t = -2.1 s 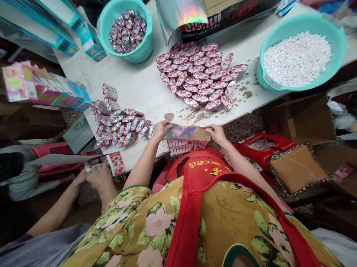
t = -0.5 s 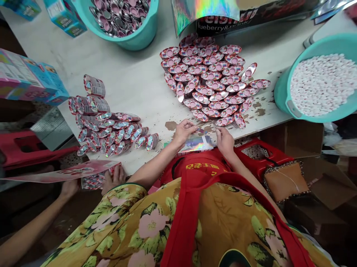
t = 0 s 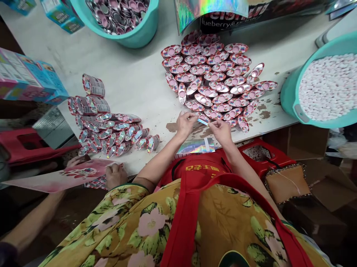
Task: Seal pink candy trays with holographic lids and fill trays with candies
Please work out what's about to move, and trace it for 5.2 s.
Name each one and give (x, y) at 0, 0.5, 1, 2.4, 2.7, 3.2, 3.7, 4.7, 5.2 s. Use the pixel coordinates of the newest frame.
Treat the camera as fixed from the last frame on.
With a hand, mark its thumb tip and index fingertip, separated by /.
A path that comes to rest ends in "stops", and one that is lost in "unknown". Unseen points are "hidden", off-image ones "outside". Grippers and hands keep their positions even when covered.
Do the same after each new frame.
holographic sticker sheet: (195, 147) (195, 147) (190, 146) (189, 147) (195, 146) (195, 146) (195, 146) (189, 141) (190, 140)
holographic lid strip: hidden hidden hidden (214, 143) (211, 135) (213, 120) (212, 116) stops
left hand: (197, 117)/(196, 118) (196, 117)/(192, 120) (203, 136)/(202, 137) (214, 151)/(213, 152) (209, 133)/(203, 134) (206, 117)/(205, 119) (204, 112)/(197, 115) (204, 149)/(204, 151) (195, 124)/(190, 125)
right hand: (208, 124)/(209, 127) (213, 127)/(216, 131) (214, 140)/(213, 142) (213, 136)/(215, 139) (220, 130)/(215, 131) (219, 123)/(221, 126) (221, 117)/(225, 118) (208, 131)/(209, 137) (211, 116)/(200, 126)

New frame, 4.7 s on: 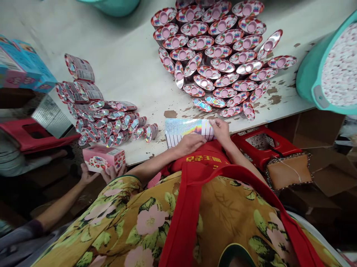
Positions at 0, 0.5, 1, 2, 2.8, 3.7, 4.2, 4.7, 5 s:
holographic lid strip: hidden (198, 112) (195, 102) (197, 93) stops
holographic lid strip: hidden hidden hidden hidden (195, 124) (205, 84) stops
left hand: (205, 138)/(204, 140) (194, 110)/(189, 112) (189, 97)/(187, 99) (195, 123)/(194, 124) (191, 121)/(186, 123) (199, 72)/(192, 71) (191, 122)/(190, 123) (193, 138)/(196, 140) (169, 107)/(166, 108)
right hand: (210, 119)/(210, 125) (213, 101)/(201, 113) (194, 105)/(202, 111) (203, 122)/(201, 118) (204, 115)/(200, 115) (213, 86)/(218, 86) (199, 121)/(198, 119) (201, 119)/(200, 121) (190, 94)/(185, 92)

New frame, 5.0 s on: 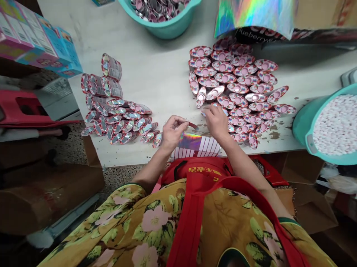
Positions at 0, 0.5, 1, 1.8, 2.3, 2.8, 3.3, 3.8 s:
holographic sticker sheet: (195, 145) (195, 145) (195, 145) (188, 143) (194, 145) (194, 145) (198, 144) (198, 144)
pink oval candy tray: (215, 93) (190, 100) (191, 101) (186, 101) stops
pink oval candy tray: (201, 97) (201, 97) (201, 97) (189, 80) (182, 93) stops
holographic lid strip: (191, 125) (178, 103) (189, 99) (187, 101) stops
holographic lid strip: hidden hidden hidden hidden hidden (192, 134) (184, 101) (183, 91)
left hand: (189, 124)/(185, 124) (175, 103)/(170, 106) (184, 101)/(183, 101) (194, 84)/(189, 80) (201, 136)/(202, 135) (188, 134)/(187, 135) (178, 102)/(178, 103) (177, 94)/(171, 93)
right hand: (206, 116)/(201, 112) (192, 99)/(191, 98) (198, 101)/(199, 103) (197, 129)/(195, 124) (206, 138)/(205, 140) (202, 132)/(199, 131) (192, 101)/(194, 104) (192, 89)/(195, 90)

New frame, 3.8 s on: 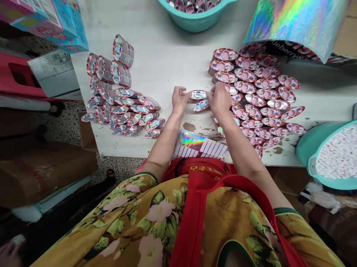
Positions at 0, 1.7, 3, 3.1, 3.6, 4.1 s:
pink oval candy tray: (230, 89) (230, 90) (208, 87) stops
pink oval candy tray: (236, 99) (236, 99) (217, 109) stops
holographic lid strip: hidden (228, 90) (207, 87) stops
left hand: (191, 95)/(184, 92) (217, 88)/(218, 90) (195, 140)/(197, 140) (196, 139)/(198, 141) (193, 154)/(194, 156) (197, 130)/(191, 131)
right hand: (208, 93)/(210, 94) (234, 95)/(234, 96) (214, 118)/(212, 116) (204, 135)/(202, 133) (203, 138)/(201, 139) (204, 133)/(203, 138)

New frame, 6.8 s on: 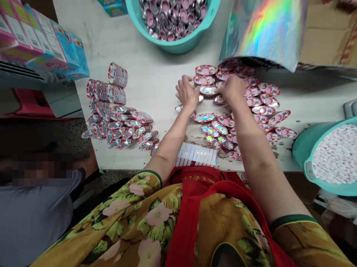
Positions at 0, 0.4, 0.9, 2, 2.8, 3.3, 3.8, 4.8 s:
holographic sticker sheet: (196, 156) (187, 157) (186, 156) (191, 156) (189, 156) (189, 157) (190, 158) (181, 157)
left hand: (199, 85)/(197, 81) (180, 148)/(181, 146) (179, 153)/(185, 150) (186, 147)/(188, 149) (180, 146)/(183, 146) (189, 151)/(191, 154) (194, 149)/(196, 142) (170, 153)/(171, 154)
right hand: (221, 81)/(225, 87) (187, 149)/(186, 145) (189, 144)/(189, 147) (194, 152)/(194, 149) (196, 151)/(195, 150) (197, 147)/(194, 145) (199, 151)/(196, 145) (187, 142)/(186, 144)

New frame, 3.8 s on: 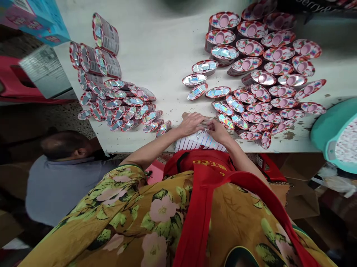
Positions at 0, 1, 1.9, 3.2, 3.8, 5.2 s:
holographic sticker sheet: (200, 139) (191, 138) (205, 137) (192, 138) (189, 136) (203, 135)
pink oval candy tray: (220, 37) (220, 37) (223, 38) (180, 61) stops
holographic lid strip: hidden (185, 130) (224, 33) (180, 60) stops
holographic lid strip: hidden hidden hidden hidden (187, 129) (227, 24)
left hand: (204, 129)/(206, 121) (179, 134)/(179, 136) (209, 35)/(210, 37) (182, 124)/(185, 123) (179, 128)/(187, 122) (213, 20)/(214, 26)
right hand: (209, 131)/(205, 125) (195, 123)/(194, 124) (231, 39)/(230, 44) (189, 124)/(189, 126) (190, 122)/(191, 125) (238, 22)/(237, 28)

